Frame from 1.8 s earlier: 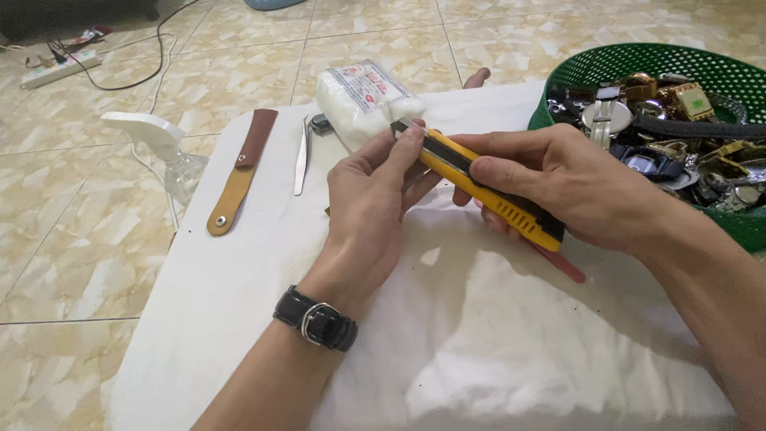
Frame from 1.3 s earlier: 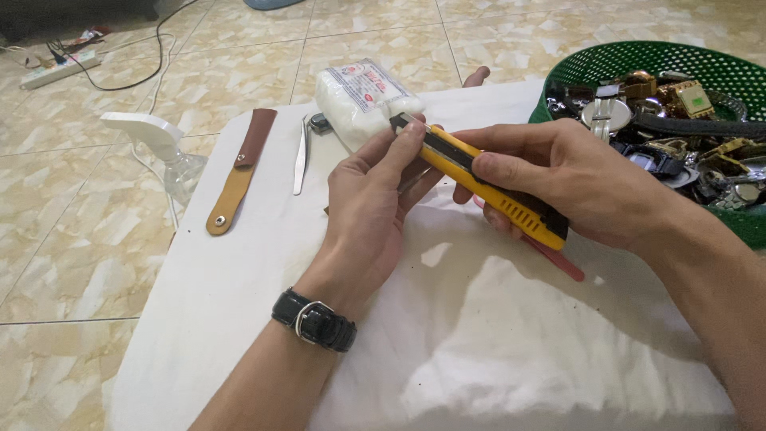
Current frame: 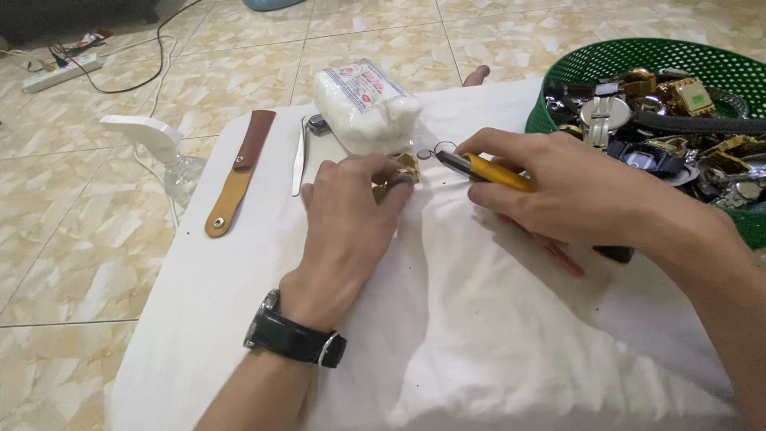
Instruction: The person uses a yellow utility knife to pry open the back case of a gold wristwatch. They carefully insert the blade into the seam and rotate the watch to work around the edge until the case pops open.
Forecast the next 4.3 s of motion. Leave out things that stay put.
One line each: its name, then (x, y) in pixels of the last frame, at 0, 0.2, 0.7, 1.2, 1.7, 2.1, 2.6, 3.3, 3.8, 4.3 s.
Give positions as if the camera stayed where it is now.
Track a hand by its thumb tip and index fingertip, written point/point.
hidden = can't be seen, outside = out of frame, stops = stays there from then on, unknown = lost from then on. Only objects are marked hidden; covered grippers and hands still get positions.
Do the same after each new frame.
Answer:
yellow utility knife: (524, 192) (518, 185) (502, 188) (507, 184) hidden hidden hidden (529, 196) (508, 208) (498, 202)
gold wristwatch: (400, 171) (398, 151) (419, 167) (422, 163) (424, 163) (424, 164) (424, 162) (410, 163) (415, 212) (413, 208)
left hand: (401, 188)/(409, 179) (396, 136)/(398, 165) (421, 172)/(447, 156) (428, 168)/(449, 156) (435, 172)/(456, 160) (435, 170)/(458, 155) (430, 177)/(451, 174) (428, 183)/(412, 140) (452, 157)/(457, 179) (442, 153)/(454, 169)
right hand: (474, 189)/(459, 172) (460, 183)/(455, 165) (452, 182)/(436, 155) (459, 177)/(430, 158) (458, 172)/(434, 158) (455, 170)/(425, 165) (450, 173)/(431, 160) (483, 213)/(474, 135) (472, 151)/(454, 162) (487, 195)/(445, 201)

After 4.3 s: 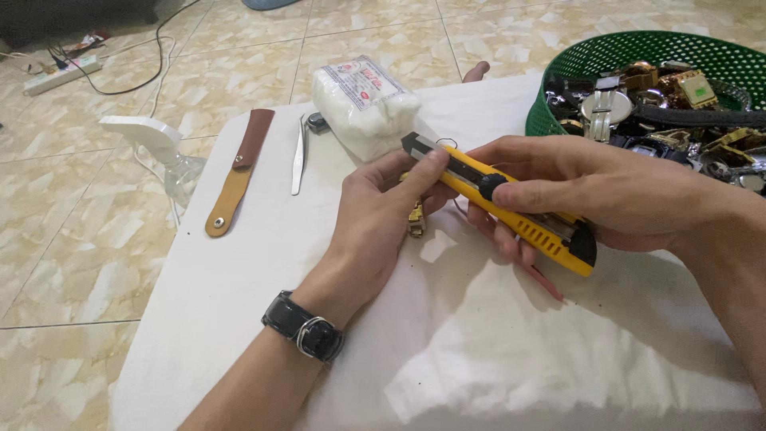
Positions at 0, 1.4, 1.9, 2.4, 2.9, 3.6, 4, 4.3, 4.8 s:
yellow utility knife: (499, 200) (489, 204) (489, 205) (486, 202) (476, 191) (553, 204) (556, 201) (551, 209) (541, 220)
gold wristwatch: (414, 206) (410, 210) (411, 211) (406, 209) (404, 205) (426, 156) (434, 157) (437, 167) (437, 169)
left hand: (442, 151)/(455, 167) (431, 148)/(443, 174) (432, 149)/(446, 163) (426, 147)/(440, 164) (416, 140)/(435, 152) (416, 155)/(434, 154) (428, 152)/(443, 147) (420, 141)/(449, 163) (418, 139)/(444, 150)
right hand: (488, 193)/(445, 199) (480, 204)/(495, 192) (477, 199)/(478, 188) (482, 195)/(450, 187) (460, 183)/(453, 169) (495, 123)/(483, 152) (480, 166)/(438, 154) (472, 183)/(426, 151) (471, 174)/(414, 152)

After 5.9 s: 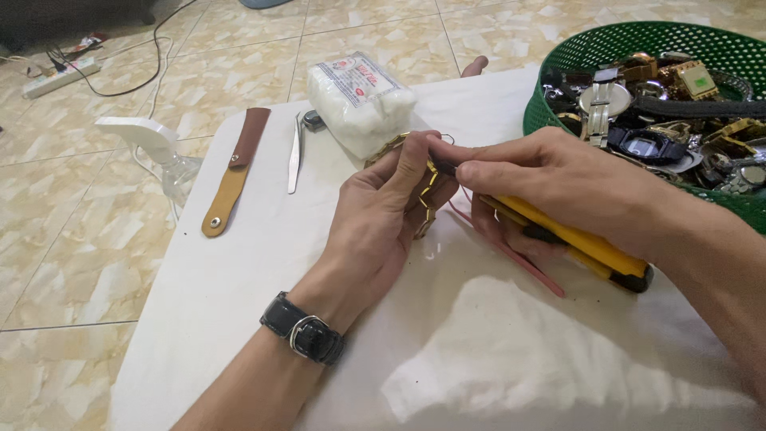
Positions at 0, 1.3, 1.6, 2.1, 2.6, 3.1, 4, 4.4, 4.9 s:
yellow utility knife: (541, 220) (529, 225) (524, 226) (524, 227) (526, 227) (528, 231) (527, 233) (536, 239) (529, 252)
right hand: (460, 176)/(409, 162) (446, 167)/(405, 188) (444, 156)/(473, 236) (443, 158)/(472, 233) (449, 166)/(405, 154) (447, 166)/(453, 231) (446, 161)/(469, 239) (465, 149)/(476, 184) (448, 156)/(458, 199)

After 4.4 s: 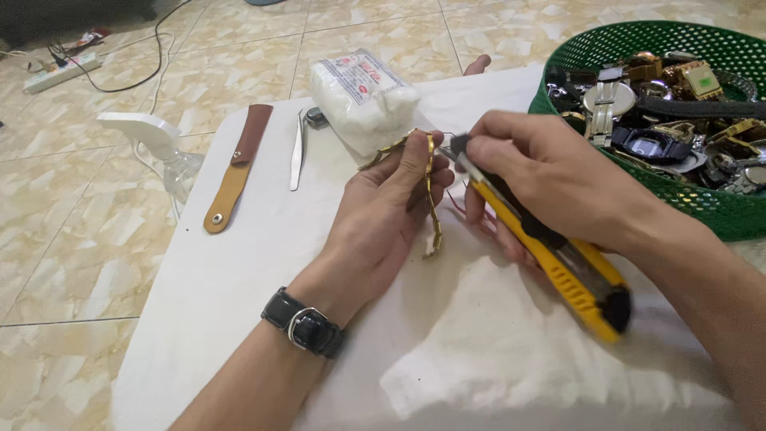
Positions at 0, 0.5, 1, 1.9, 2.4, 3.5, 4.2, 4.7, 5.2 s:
yellow utility knife: (539, 237) (531, 250) (539, 249) (538, 249) (536, 249) (540, 253) (536, 256) (544, 254) (540, 251)
gold wristwatch: (430, 152) (434, 158) (435, 157) (434, 160) stops
left hand: (420, 137)/(441, 141) (427, 139)/(447, 140) (429, 138)/(453, 143) (428, 135)/(452, 146) (426, 134)/(450, 149) (428, 135)/(445, 156) (431, 137)/(448, 163) (430, 138)/(449, 168) (426, 133)/(442, 166)
right hand: (468, 147)/(479, 181) (450, 153)/(461, 196) (447, 155)/(460, 201) (446, 156)/(459, 201) (449, 160)/(465, 202) (448, 158)/(460, 207) (449, 161)/(459, 208) (448, 164)/(450, 209) (448, 162)/(462, 202)

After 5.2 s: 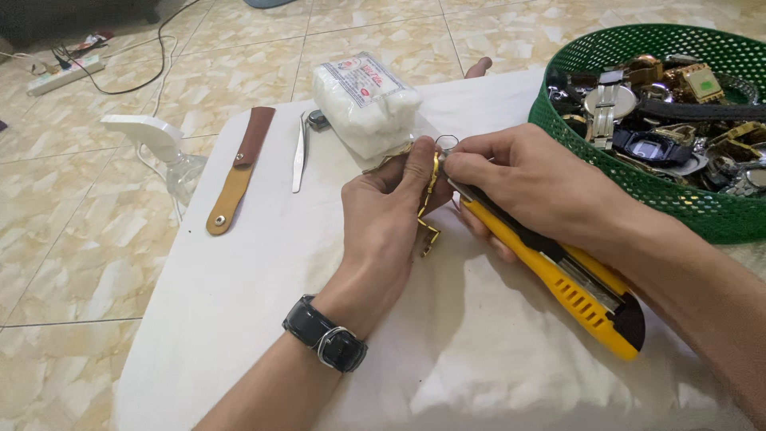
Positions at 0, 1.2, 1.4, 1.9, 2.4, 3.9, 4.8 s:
yellow utility knife: (541, 254) (497, 209) (490, 202) (497, 201) (508, 203) (513, 213) (513, 228)
gold wristwatch: (436, 168) (398, 176) (397, 167) (407, 172) (408, 175) stops
left hand: (428, 136)/(444, 170) (374, 139)/(448, 148) (378, 128)/(421, 138) (384, 133)/(447, 142) (392, 136)/(443, 160) (389, 135)/(434, 166) (412, 151)/(422, 174)
right hand: (450, 166)/(464, 205) (443, 187)/(410, 154) (447, 209)/(406, 153) (451, 204)/(403, 156) (449, 202)/(405, 184) (446, 195)/(417, 183) (431, 201)/(407, 183)

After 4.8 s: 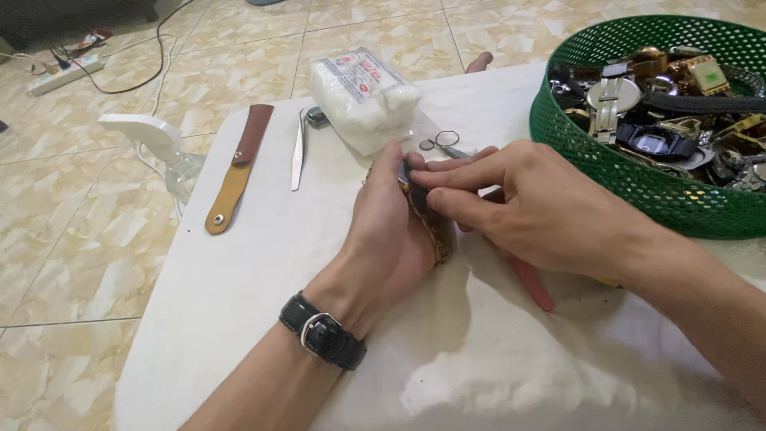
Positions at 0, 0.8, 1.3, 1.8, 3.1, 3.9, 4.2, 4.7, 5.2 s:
yellow utility knife: (515, 225) (513, 228) (512, 229) hidden (503, 227) (506, 205) (513, 210) (520, 211) (520, 213)
left hand: (411, 147)/(421, 171) (399, 145)/(424, 171) (391, 144)/(418, 171) (397, 145)/(415, 163) (374, 134)/(412, 154) (387, 149)/(436, 126) (416, 146)/(412, 152) (375, 138)/(415, 164) (363, 137)/(418, 170)
right hand: (430, 198)/(407, 180) (432, 197)/(402, 173) (429, 195)/(398, 183) (435, 193)/(403, 173) (441, 197)/(428, 180) (455, 178)/(448, 164) (456, 186)/(444, 166) (431, 196)/(433, 192) (432, 188)/(448, 202)

